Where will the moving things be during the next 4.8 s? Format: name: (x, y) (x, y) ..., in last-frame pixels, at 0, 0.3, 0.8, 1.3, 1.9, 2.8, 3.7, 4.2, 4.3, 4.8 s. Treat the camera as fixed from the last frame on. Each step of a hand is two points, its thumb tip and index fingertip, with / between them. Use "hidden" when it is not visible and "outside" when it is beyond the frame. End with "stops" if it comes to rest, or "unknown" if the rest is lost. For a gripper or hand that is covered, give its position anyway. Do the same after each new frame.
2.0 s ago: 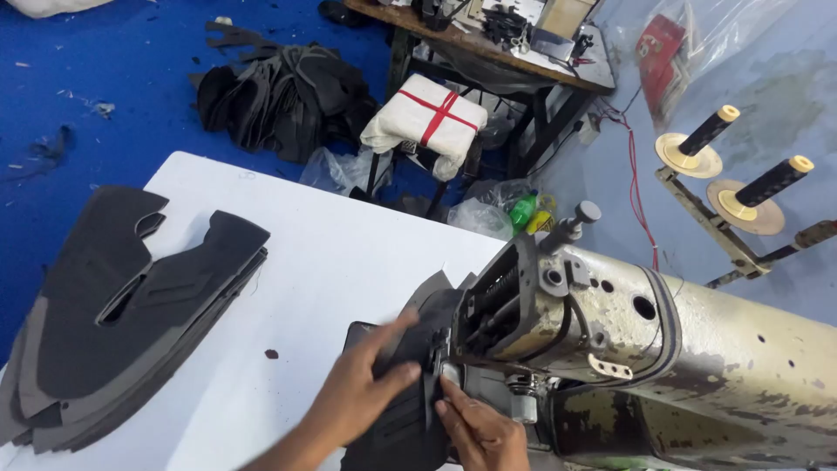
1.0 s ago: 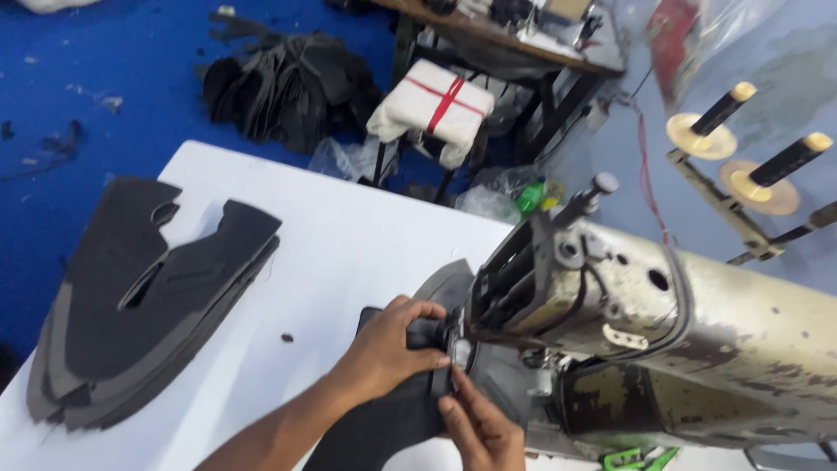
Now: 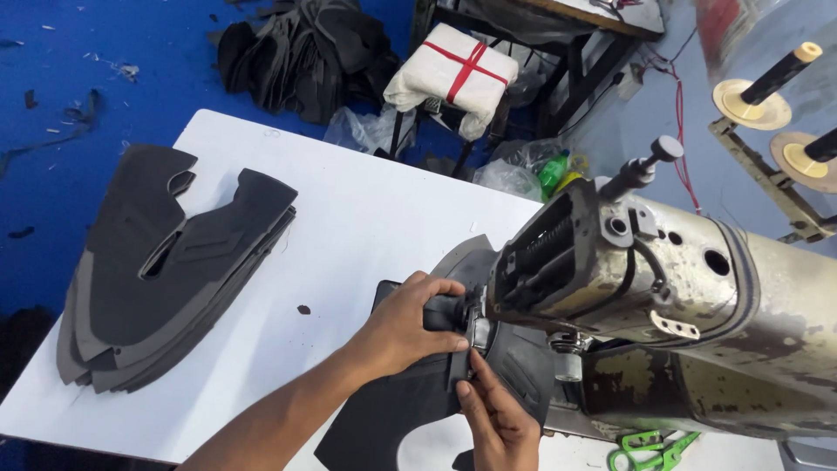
black shoe upper with grey edge: (451, 360) (446, 355) (441, 344) (437, 334) (446, 321) (443, 381) (447, 378) (447, 361) (448, 355) (444, 328)
left hand: (464, 346)/(458, 294) (462, 341)/(455, 284) (445, 333)/(452, 289) (442, 317)/(453, 284) (440, 296)/(440, 269) (447, 335)/(443, 326) (462, 350)/(457, 317) (439, 362)/(404, 358) (435, 350)/(427, 355) (434, 322)/(443, 321)
right hand: (464, 388)/(474, 358) (463, 380)/(473, 353) (464, 374)/(473, 351) (461, 358)/(469, 337) (475, 368)/(480, 342) (484, 404)/(514, 349) (435, 425)/(492, 364) (449, 389)/(497, 337) (449, 383)/(496, 333) (459, 340)/(496, 304)

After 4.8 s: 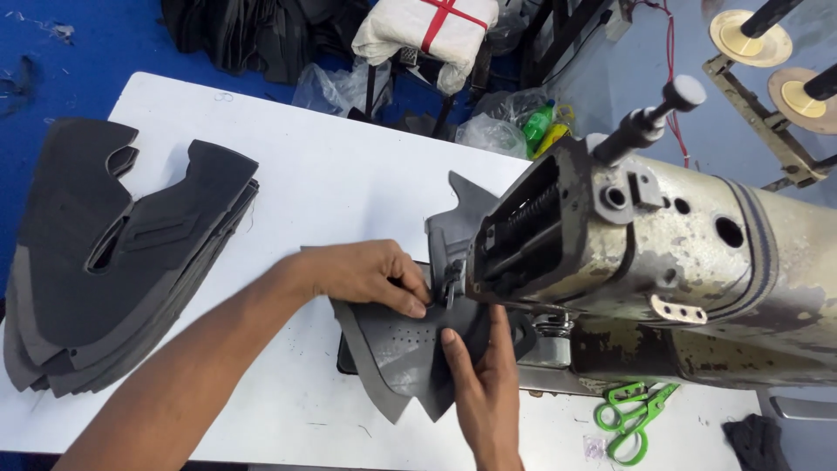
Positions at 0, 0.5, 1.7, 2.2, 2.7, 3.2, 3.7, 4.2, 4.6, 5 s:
black shoe upper with grey edge: (432, 321) (414, 311) (404, 318) (421, 322) (425, 305) (425, 270) (428, 265) (421, 257) (410, 280) (410, 280)
left hand: (420, 317)/(430, 313) (434, 323)/(427, 316) (436, 318)/(418, 329) (433, 353)/(434, 314) (434, 350)/(444, 312) (438, 315)/(453, 279) (437, 311)/(447, 284) (440, 287)/(440, 268) (419, 381)/(426, 374) (491, 379)/(515, 407)
right hand: (448, 333)/(487, 291) (498, 312)/(484, 295) (478, 331)/(484, 319) (468, 403)/(485, 356) (481, 361)/(493, 317) (500, 332)/(492, 308) (510, 328)/(492, 307) (533, 353)/(536, 340) (552, 355)/(550, 338) (488, 451)/(502, 432)

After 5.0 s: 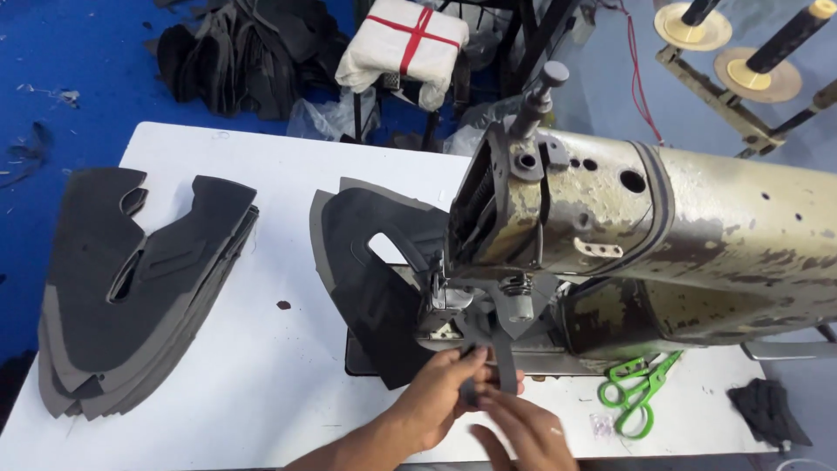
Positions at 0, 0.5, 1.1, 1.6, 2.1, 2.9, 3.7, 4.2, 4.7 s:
black shoe upper with grey edge: (131, 279) (131, 279) (136, 265) (284, 343) (444, 365) (423, 324) (422, 339) (434, 340) (429, 328)
black U-shaped trim strip: (494, 370) (482, 392) (475, 404) hidden hidden (582, 371) (439, 362) (452, 362) (447, 347)
left hand: (479, 347)/(505, 373) (286, 312)/(291, 305) (139, 260)/(68, 237) (213, 461)/(218, 391) (402, 347)/(417, 313) (417, 391)/(438, 374) (415, 393)/(420, 375) (422, 387)/(422, 373) (419, 374)/(422, 365)

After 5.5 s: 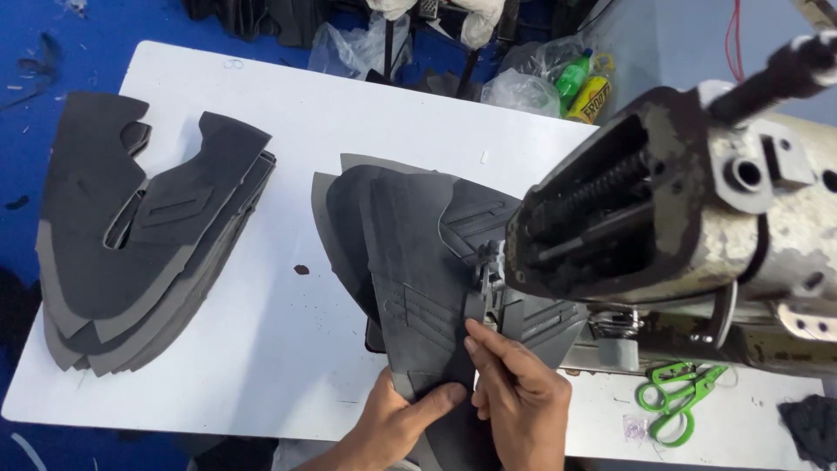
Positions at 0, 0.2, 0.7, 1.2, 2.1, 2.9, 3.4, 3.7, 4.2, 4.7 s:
black shoe upper with grey edge: (458, 321) (457, 324) (461, 317) (473, 312) (467, 322) (464, 298) (467, 278) (481, 285) (462, 299) (462, 301)
black U-shaped trim strip: (476, 343) (475, 342) (482, 333) (483, 322) (483, 332) (479, 293) (483, 270) (491, 284) (486, 296) (477, 309)
left hand: (453, 389)/(458, 367) (459, 386)/(464, 361) (471, 371)/(474, 356) (470, 360)/(465, 320) (468, 366)/(470, 337) (475, 319)/(477, 308) (466, 304)/(439, 254) (481, 271)/(484, 211) (471, 256)/(484, 232) (459, 334)/(461, 326)
right hand: (471, 349)/(471, 324) (474, 342)/(473, 318) (481, 320)/(478, 303) (485, 160)/(466, 144) (514, 348)/(488, 313) (495, 345)/(506, 317) (503, 329)/(505, 307) (499, 322)/(507, 303) (494, 327)/(520, 299) (495, 336)/(492, 309)

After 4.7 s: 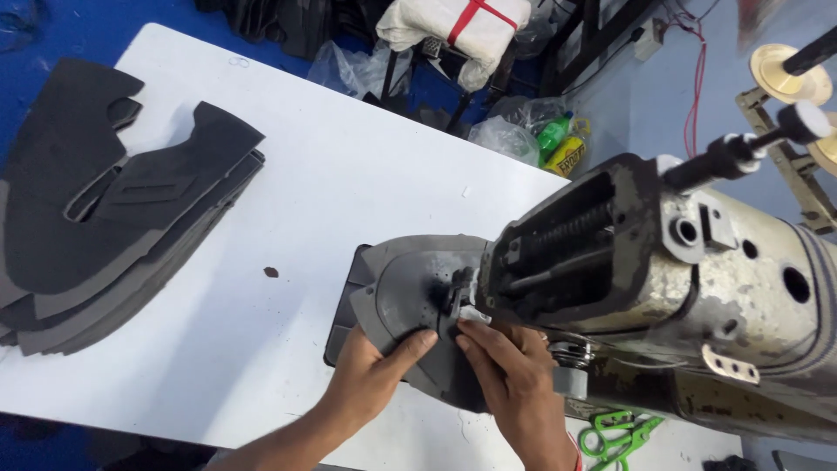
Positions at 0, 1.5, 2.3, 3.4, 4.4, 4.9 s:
black shoe upper with grey edge: (438, 307) (427, 334) (435, 308) (418, 360) (430, 369) (439, 346)
black U-shaped trim strip: (451, 317) (447, 328) (457, 282) (413, 334) (436, 347) (447, 323)
left hand: (431, 338)/(432, 332) (444, 317)/(448, 262) (444, 263)/(454, 234) (441, 312)/(440, 294) (447, 348)/(442, 311) (443, 319)/(428, 294)
right hand: (465, 344)/(465, 318) (453, 361)/(463, 332) (458, 332)/(466, 310) (534, 364)/(576, 323) (417, 412)/(477, 351) (436, 385)/(488, 333)

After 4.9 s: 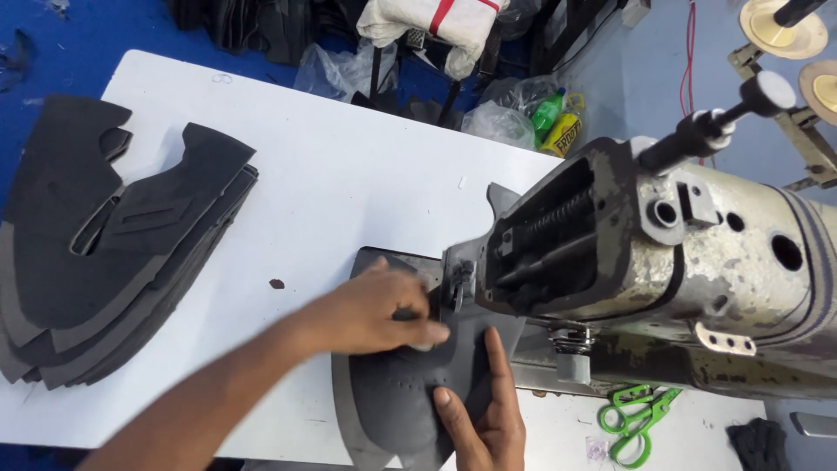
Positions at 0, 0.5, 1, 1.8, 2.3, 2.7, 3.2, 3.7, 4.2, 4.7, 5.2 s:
black shoe upper with grey edge: (438, 351) (432, 313) (419, 300) (400, 314) (397, 326) (420, 325) (435, 312) (435, 288) (439, 266) (443, 258) (426, 254)
black U-shaped trim strip: (445, 327) (444, 278) (426, 275) (423, 300) (428, 295) (429, 302) (439, 316) (445, 275) (449, 253) (453, 245) (442, 242)
left hand: (439, 324)/(423, 299) (427, 316)/(420, 319) (439, 324)/(426, 323) (429, 331)/(425, 324) (437, 318)/(414, 324) (440, 325)/(431, 328) (435, 369)/(436, 317) (444, 322)/(448, 295) (450, 290)/(454, 265) (445, 283)/(448, 252) (384, 223)/(375, 198)
right hand: (438, 391)/(488, 332) (443, 338)/(486, 291) (481, 314)/(487, 306) (458, 372)/(482, 332) (463, 355)/(478, 320) (447, 420)/(477, 365) (489, 392)/(503, 348) (504, 341)/(513, 316) (519, 322)/(509, 300) (535, 316)/(515, 295) (535, 302)/(538, 284)

